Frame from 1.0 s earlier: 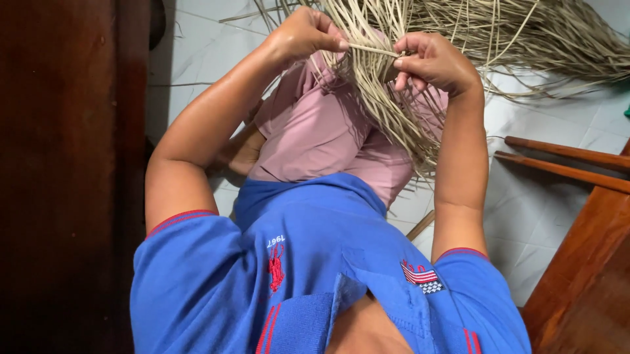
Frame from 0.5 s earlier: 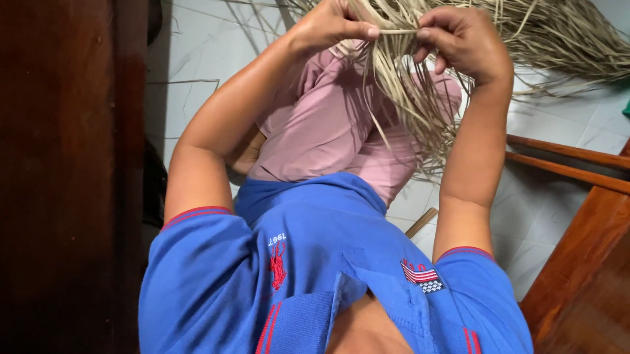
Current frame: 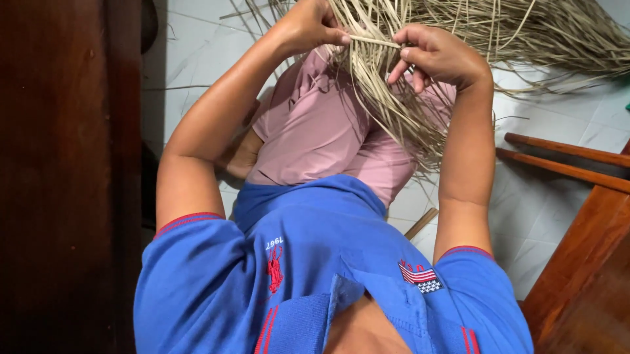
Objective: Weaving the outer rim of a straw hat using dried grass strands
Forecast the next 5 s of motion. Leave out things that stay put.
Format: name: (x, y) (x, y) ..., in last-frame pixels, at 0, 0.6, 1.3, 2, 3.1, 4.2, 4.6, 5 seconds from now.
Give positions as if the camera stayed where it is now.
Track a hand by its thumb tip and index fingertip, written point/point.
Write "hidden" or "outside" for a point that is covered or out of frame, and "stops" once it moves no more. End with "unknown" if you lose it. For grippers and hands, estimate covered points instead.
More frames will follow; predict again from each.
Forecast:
partly woven straw hat: (376, 59) (376, 59) (380, 62) (383, 62) (384, 63) (397, 54) (393, 59) (395, 59)
left hand: (347, 42)/(340, 40) (351, 41)/(350, 42) (363, 47)/(355, 48) (361, 43)/(357, 43) (363, 48)/(358, 50) (367, 52)/(369, 53) (370, 50)/(367, 53) (373, 50)/(368, 52)
right hand: (411, 57)/(392, 43) (403, 55)/(396, 48) (416, 59)/(400, 46) (412, 56)/(404, 49) (409, 54)/(405, 50) (376, 86)/(379, 88) (419, 49)/(415, 47) (379, 85)/(379, 89)

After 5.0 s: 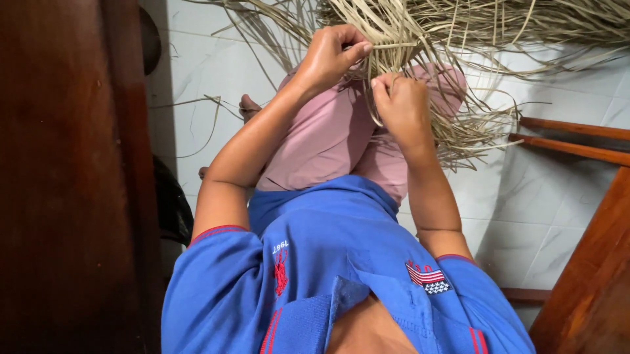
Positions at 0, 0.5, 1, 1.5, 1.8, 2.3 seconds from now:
partly woven straw hat: (392, 56) (381, 59) (382, 59) (383, 53) (378, 58) (381, 54)
left hand: (369, 49)/(364, 51) (361, 53)/(365, 47) (359, 54)/(365, 50) (357, 49)/(357, 57) (357, 46)/(354, 51) (355, 57)/(355, 55)
right hand: (377, 83)/(378, 87) (376, 56)/(373, 55) (354, 24)/(354, 15) (374, 93)/(377, 93) (388, 70)/(388, 66) (369, 80)/(370, 86)

